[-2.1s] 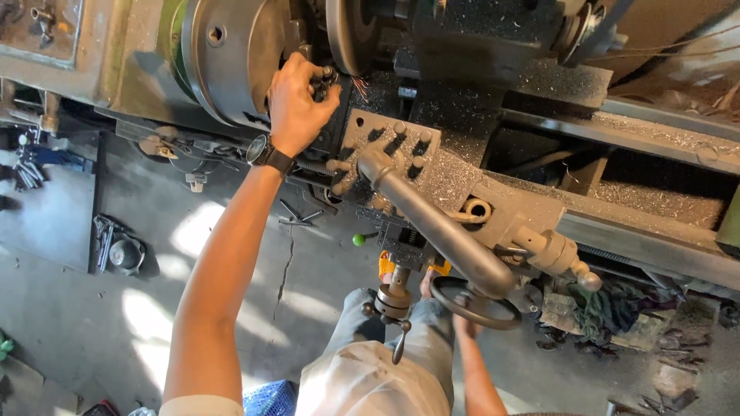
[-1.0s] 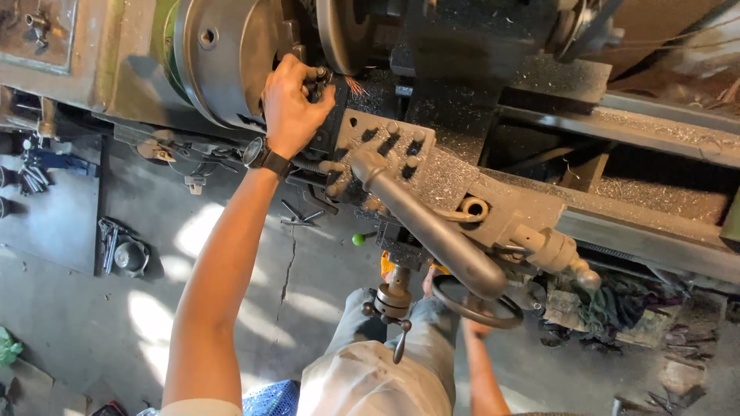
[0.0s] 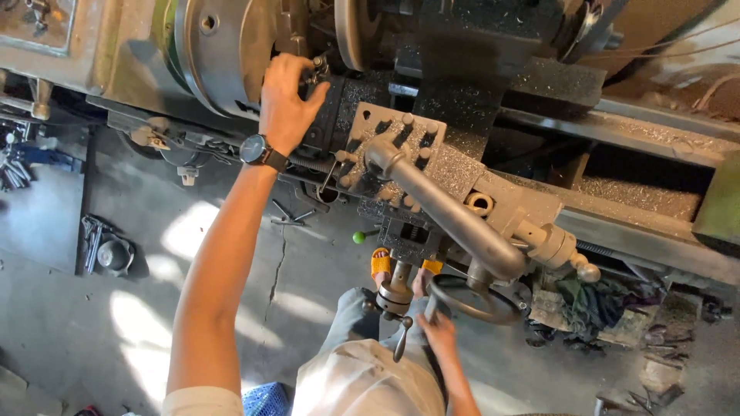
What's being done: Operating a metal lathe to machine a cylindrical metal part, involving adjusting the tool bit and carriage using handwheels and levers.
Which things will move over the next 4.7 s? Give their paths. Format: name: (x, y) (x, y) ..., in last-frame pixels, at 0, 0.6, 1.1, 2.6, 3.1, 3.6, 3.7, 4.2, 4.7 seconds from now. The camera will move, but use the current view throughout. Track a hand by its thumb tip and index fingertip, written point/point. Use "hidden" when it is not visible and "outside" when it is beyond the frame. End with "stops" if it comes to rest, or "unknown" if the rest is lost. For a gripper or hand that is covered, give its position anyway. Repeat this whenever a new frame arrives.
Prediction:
small metal rocker arm: (314, 72) (312, 60) (303, 52) hidden (292, 224) (264, 208) (271, 194) (284, 81) (308, 64)
left hand: (324, 81)/(311, 69) (313, 74)/(309, 88) (302, 66)/(296, 81) (346, 192)/(348, 192) (294, 227)/(291, 225) (264, 225)/(263, 217) (271, 212)/(269, 205) (282, 96)/(278, 97) (302, 76)/(301, 81)

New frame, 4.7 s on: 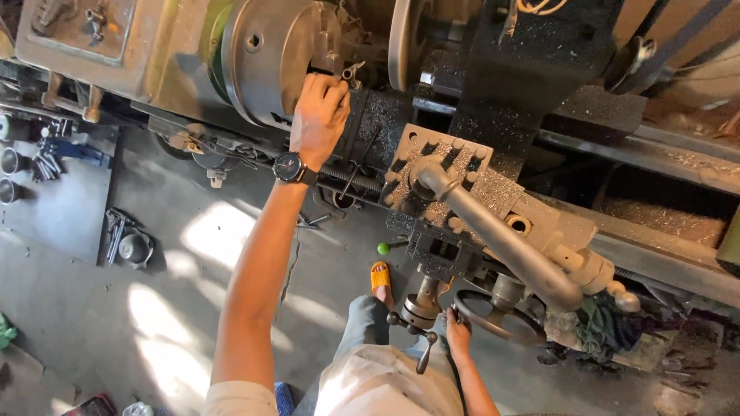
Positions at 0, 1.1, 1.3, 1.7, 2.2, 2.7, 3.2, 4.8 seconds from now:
small metal rocker arm: (349, 76) (360, 85) (360, 90) (367, 89) (364, 92) (359, 90) (361, 90) (355, 86)
large carriage handwheel with handle: (499, 318) (489, 318) (492, 314) (486, 312) (494, 312) (479, 311) (492, 313) (478, 311)
left hand: (342, 88)/(341, 94) (366, 92)/(358, 81) (370, 94)/(362, 84) (382, 94)/(360, 95) (371, 97)/(364, 88) (373, 96)/(355, 94) (366, 96)/(362, 89) (369, 89)/(350, 89)
right hand: (450, 308)/(446, 313) (494, 334)/(489, 338) (475, 353)/(477, 350) (503, 349)/(501, 351) (475, 342)/(459, 335) (503, 347)/(509, 345) (488, 349)/(472, 342) (506, 342)/(511, 341)

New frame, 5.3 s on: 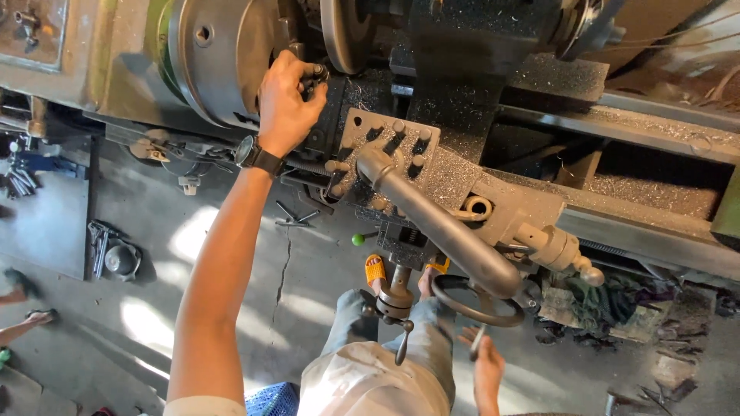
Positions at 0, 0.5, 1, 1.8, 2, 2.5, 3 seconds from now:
left hand: (322, 84)/(315, 78) (326, 80)/(305, 81) (318, 81)/(312, 77) (319, 82)/(303, 81) (314, 84)/(308, 77) (317, 79)/(304, 78) (308, 80)/(305, 71)
right hand: (480, 335)/(467, 332) (494, 326)/(500, 326) (456, 325)/(442, 323) (456, 293)/(465, 298) (460, 328)/(445, 327) (489, 323)/(497, 322) (474, 329)/(468, 333)

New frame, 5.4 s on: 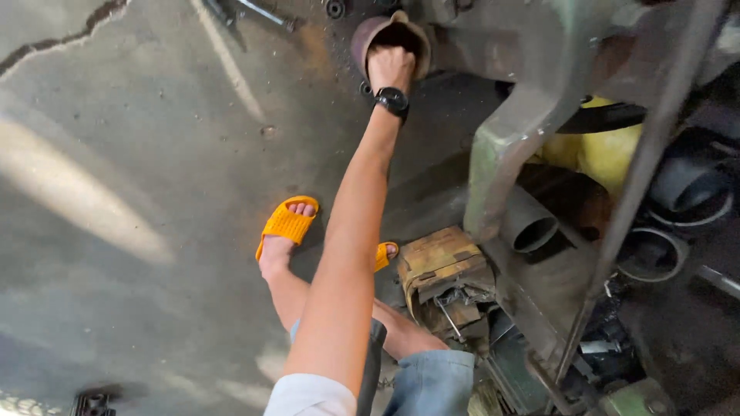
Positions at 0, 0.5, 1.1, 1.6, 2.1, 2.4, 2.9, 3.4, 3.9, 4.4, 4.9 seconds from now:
large carriage handwheel with handle: hidden hidden (477, 391) (464, 391) (442, 374) (457, 398) (413, 337) (455, 392) outside (463, 402) outside
left hand: (397, 58)/(398, 68) (429, 280)/(430, 276) unknown

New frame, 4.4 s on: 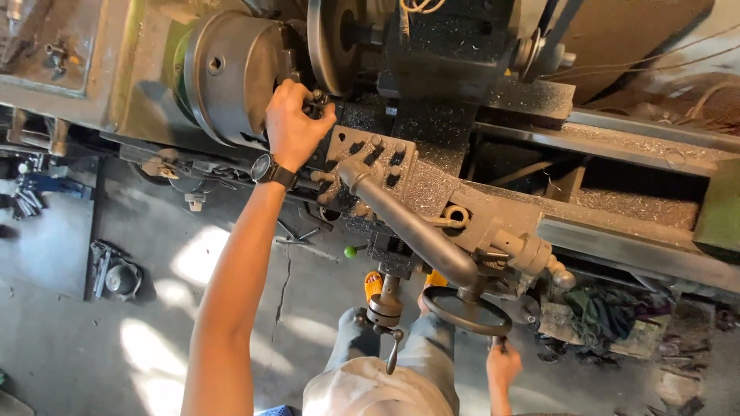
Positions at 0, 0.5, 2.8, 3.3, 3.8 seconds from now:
small metal rocker arm: (316, 102) (314, 101) (311, 100) (309, 96) (297, 101)
left hand: (328, 104)/(308, 106) (320, 104)/(313, 98) (321, 104)/(310, 100) (318, 106)/(307, 100) (304, 111)/(291, 100)
right hand: (499, 337)/(494, 342) (443, 329)/(434, 330) (480, 317)/(484, 315) (435, 314)/(438, 315) (436, 340)/(439, 339)

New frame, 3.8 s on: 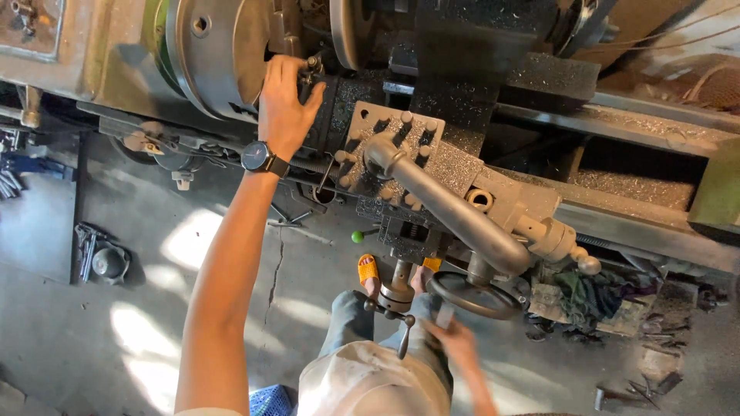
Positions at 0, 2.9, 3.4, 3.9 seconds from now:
small metal rocker arm: (310, 69) (269, 240) (260, 215) (290, 73)
large carriage handwheel with handle: (475, 296) hidden (522, 297) (497, 295)
left hand: (317, 81)/(304, 67) (274, 243)/(274, 247) (266, 228)/(259, 225) (302, 95)/(294, 96)

